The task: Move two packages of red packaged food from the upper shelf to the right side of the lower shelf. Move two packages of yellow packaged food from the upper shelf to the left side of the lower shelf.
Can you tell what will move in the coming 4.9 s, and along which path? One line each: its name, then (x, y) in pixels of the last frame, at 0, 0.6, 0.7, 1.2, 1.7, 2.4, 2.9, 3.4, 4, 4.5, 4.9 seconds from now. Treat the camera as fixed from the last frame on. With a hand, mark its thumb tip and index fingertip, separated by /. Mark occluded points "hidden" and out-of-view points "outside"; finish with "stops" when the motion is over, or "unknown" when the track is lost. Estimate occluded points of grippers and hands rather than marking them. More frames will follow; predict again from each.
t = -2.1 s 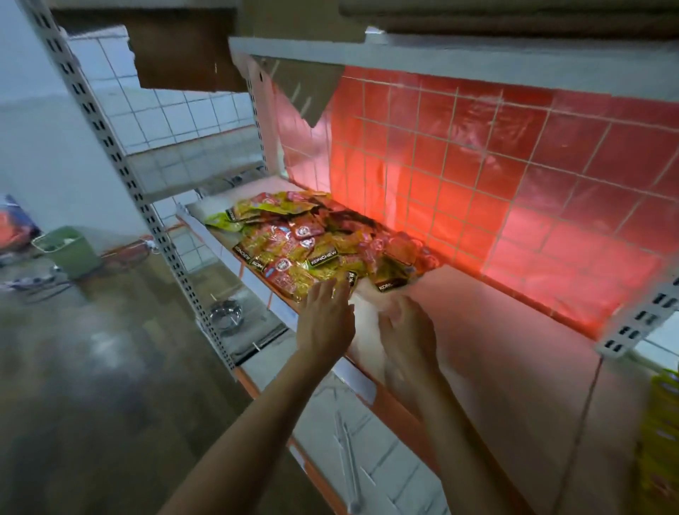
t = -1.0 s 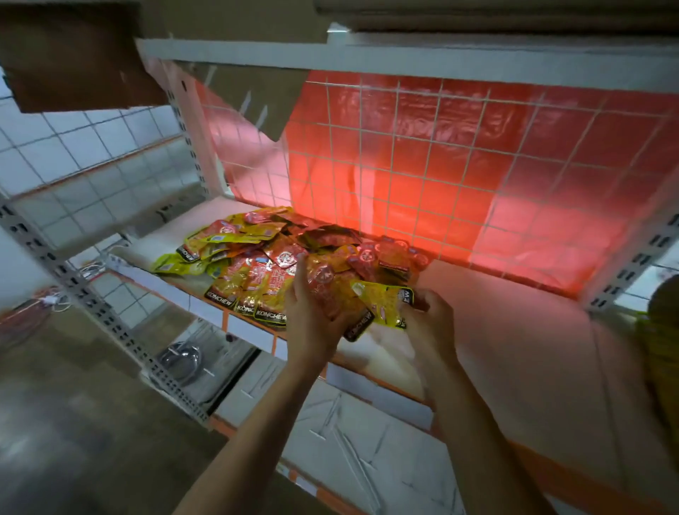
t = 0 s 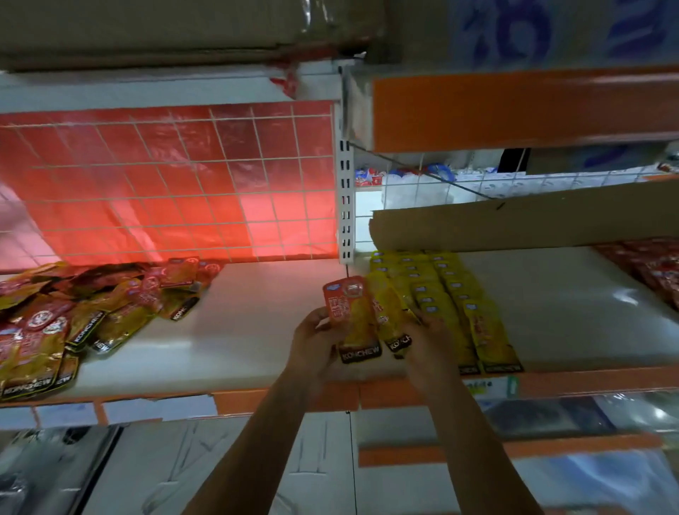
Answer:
red snack packet: (352, 319) (445, 329) (456, 330) (471, 320) (471, 331) (499, 324) (606, 309) (674, 314) outside outside outside
yellow snack packet: (390, 311) (421, 304) (423, 312) (407, 336) stops
left hand: (351, 333)/(348, 315) (436, 325)/(440, 313) (419, 324)/(422, 312) (399, 334)/(398, 316) (400, 345)/(406, 324) (474, 322)/(477, 301) (621, 308)/(614, 296) outside/(672, 304) outside/(665, 299) outside/(650, 289) (557, 307)/(540, 287)
right hand: (395, 325)/(396, 302) (457, 322)/(455, 311) (471, 322)/(471, 314) (487, 313)/(490, 305) (484, 324)/(488, 315) (513, 318)/(520, 307) (633, 302)/(628, 294) outside outside outside (569, 307)/(561, 291)

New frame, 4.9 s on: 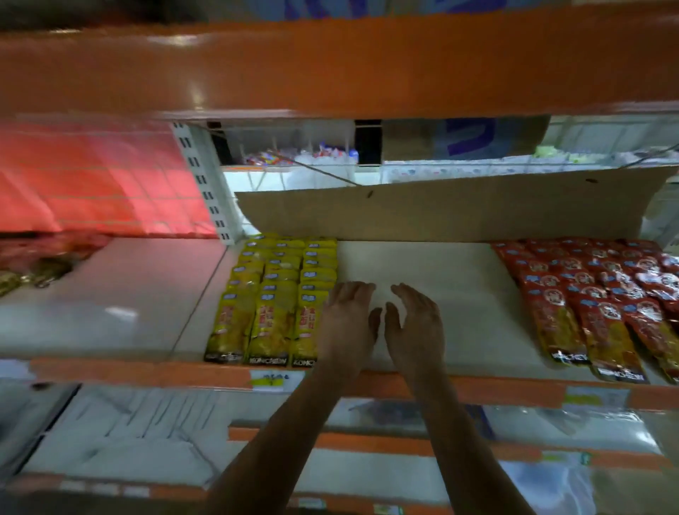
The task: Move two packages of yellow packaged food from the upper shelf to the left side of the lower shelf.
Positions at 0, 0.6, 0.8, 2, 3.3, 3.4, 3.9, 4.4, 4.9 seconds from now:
red snack packet: hidden hidden hidden outside (84, 291) (146, 308) (377, 305) (489, 259) (526, 238)
red snack packet: hidden hidden hidden (60, 243) (276, 313) (313, 332) (465, 353) (537, 296) (564, 260)
left hand: (375, 305)/(370, 282) (95, 330)/(82, 304) (50, 320)/(32, 298) (39, 249)/(47, 245) (240, 306)/(237, 267) (274, 314)/(273, 281) (412, 303)/(405, 281) (478, 280)/(477, 252) (493, 264)/(481, 246)
right hand: (391, 306)/(394, 288) (111, 339)/(123, 316) (61, 323)/(73, 303) (60, 236)/(89, 250) (298, 312)/(292, 296) (334, 317)/(340, 308) (450, 325)/(463, 328) (555, 287)/(536, 291) (572, 253)/(564, 261)

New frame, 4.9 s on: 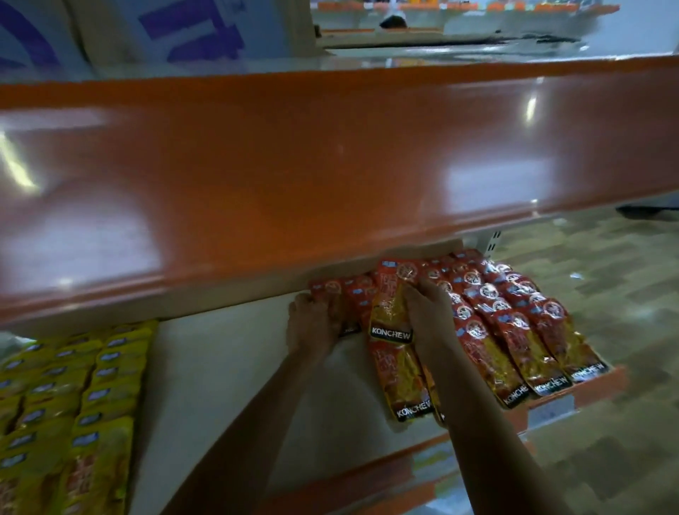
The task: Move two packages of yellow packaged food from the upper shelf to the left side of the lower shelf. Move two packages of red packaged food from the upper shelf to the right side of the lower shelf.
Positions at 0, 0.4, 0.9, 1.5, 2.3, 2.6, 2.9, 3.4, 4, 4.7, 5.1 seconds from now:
red snack packet: (333, 303) (359, 289) (359, 289) (359, 289) hidden hidden hidden hidden hidden hidden hidden
red snack packet: (394, 302) (374, 296) (336, 318) (343, 319) (335, 320) stops
left hand: (341, 310)/(329, 291) (337, 288)/(331, 278) (334, 307)/(309, 297) (339, 308)/(313, 299) (311, 316)/(288, 296) (181, 364)/(158, 343) outside outside outside outside outside
right hand: (402, 291)/(398, 298) (385, 288)/(373, 289) (372, 285)/(361, 279) (374, 293)/(363, 281) (340, 300)/(329, 292) (202, 356)/(204, 331) outside outside outside outside outside

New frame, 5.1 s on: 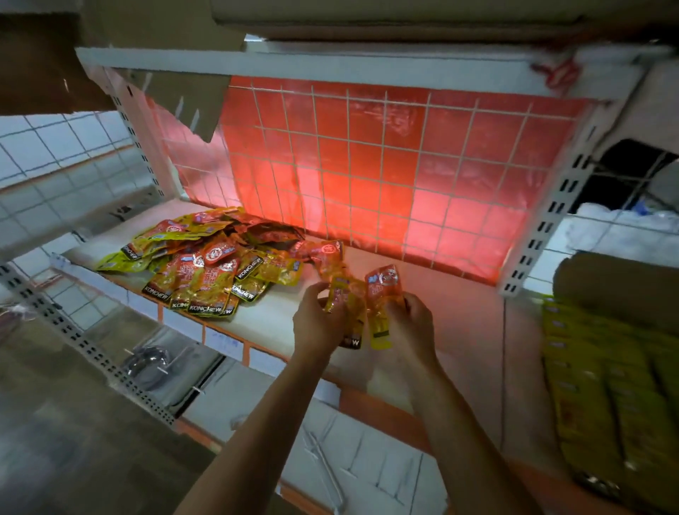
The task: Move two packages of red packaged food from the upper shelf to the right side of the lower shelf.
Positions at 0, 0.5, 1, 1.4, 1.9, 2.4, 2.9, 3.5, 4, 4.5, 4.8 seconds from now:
yellow snack packet: (346, 311) (461, 345) (511, 332) (510, 322) (537, 321) (518, 325) stops
red snack packet: (383, 304) (516, 351) (638, 355) (659, 346) outside outside outside outside outside outside outside
left hand: (346, 295)/(329, 282) (469, 342)/(454, 320) (532, 331)/(520, 320) (542, 320)/(521, 316) (560, 326)/(548, 311) outside outside outside outside outside outside
right hand: (387, 302)/(384, 298) (513, 346)/(529, 337) (639, 362)/(656, 348) (662, 351)/(669, 336) outside outside outside outside outside outside outside

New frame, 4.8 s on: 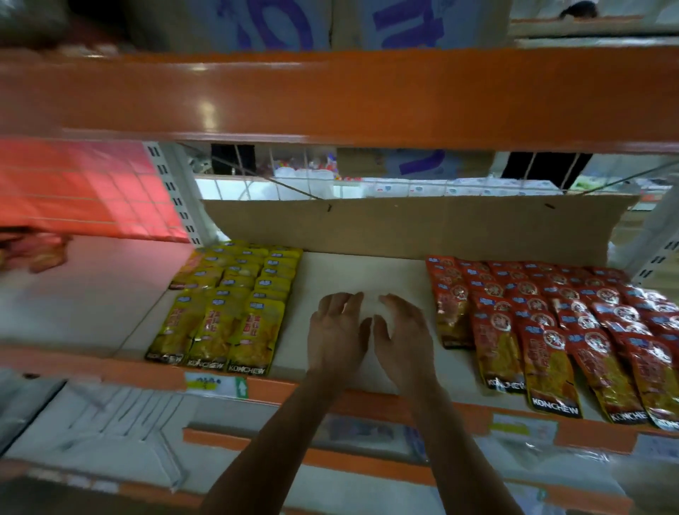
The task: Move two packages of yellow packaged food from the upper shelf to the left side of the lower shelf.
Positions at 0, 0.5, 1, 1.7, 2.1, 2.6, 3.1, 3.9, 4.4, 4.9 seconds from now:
yellow snack packet: outside outside outside outside (2, 265) (39, 248) (141, 275) (180, 279) stops
red snack packet: (45, 253) (45, 253) (45, 253) (33, 249) (40, 254) (69, 265) (162, 274) (208, 281) (216, 291) (291, 306)
left hand: (367, 314)/(356, 290) (142, 320)/(135, 295) (7, 305)/outside outside outside (32, 256)/(30, 255) (135, 278)/(143, 251) (179, 277)/(184, 264) (188, 275)/(194, 255) (282, 296)/(297, 275)
right hand: (377, 315)/(379, 293) (157, 325)/(169, 312) (27, 304)/(36, 288) (17, 252)/(44, 245) (27, 260)/(52, 249) (61, 272)/(79, 262) (155, 276)/(178, 270) (204, 290)/(232, 271) (219, 294)/(245, 280) (302, 301)/(328, 294)

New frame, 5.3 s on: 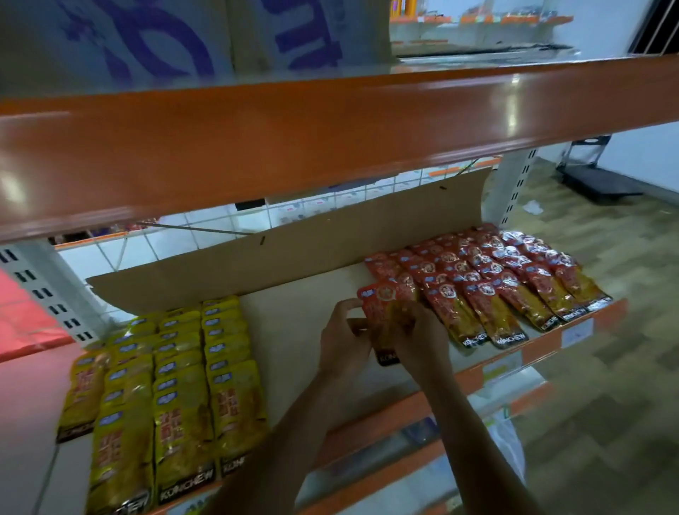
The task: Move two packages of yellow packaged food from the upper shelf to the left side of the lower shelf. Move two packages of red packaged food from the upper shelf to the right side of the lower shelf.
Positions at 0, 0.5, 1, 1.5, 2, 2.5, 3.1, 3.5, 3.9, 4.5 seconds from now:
red snack packet: (384, 321) (422, 312) (425, 313) (426, 317) hidden hidden hidden hidden hidden hidden
left hand: (382, 325)/(367, 301) (413, 313)/(402, 300) (416, 315)/(405, 302) (329, 320)/(319, 301) (37, 451)/(16, 422) outside outside outside outside outside
right hand: (392, 320)/(392, 312) (431, 303)/(429, 286) (431, 304)/(429, 288) (345, 322)/(344, 304) (77, 453)/(88, 415) outside outside outside outside outside

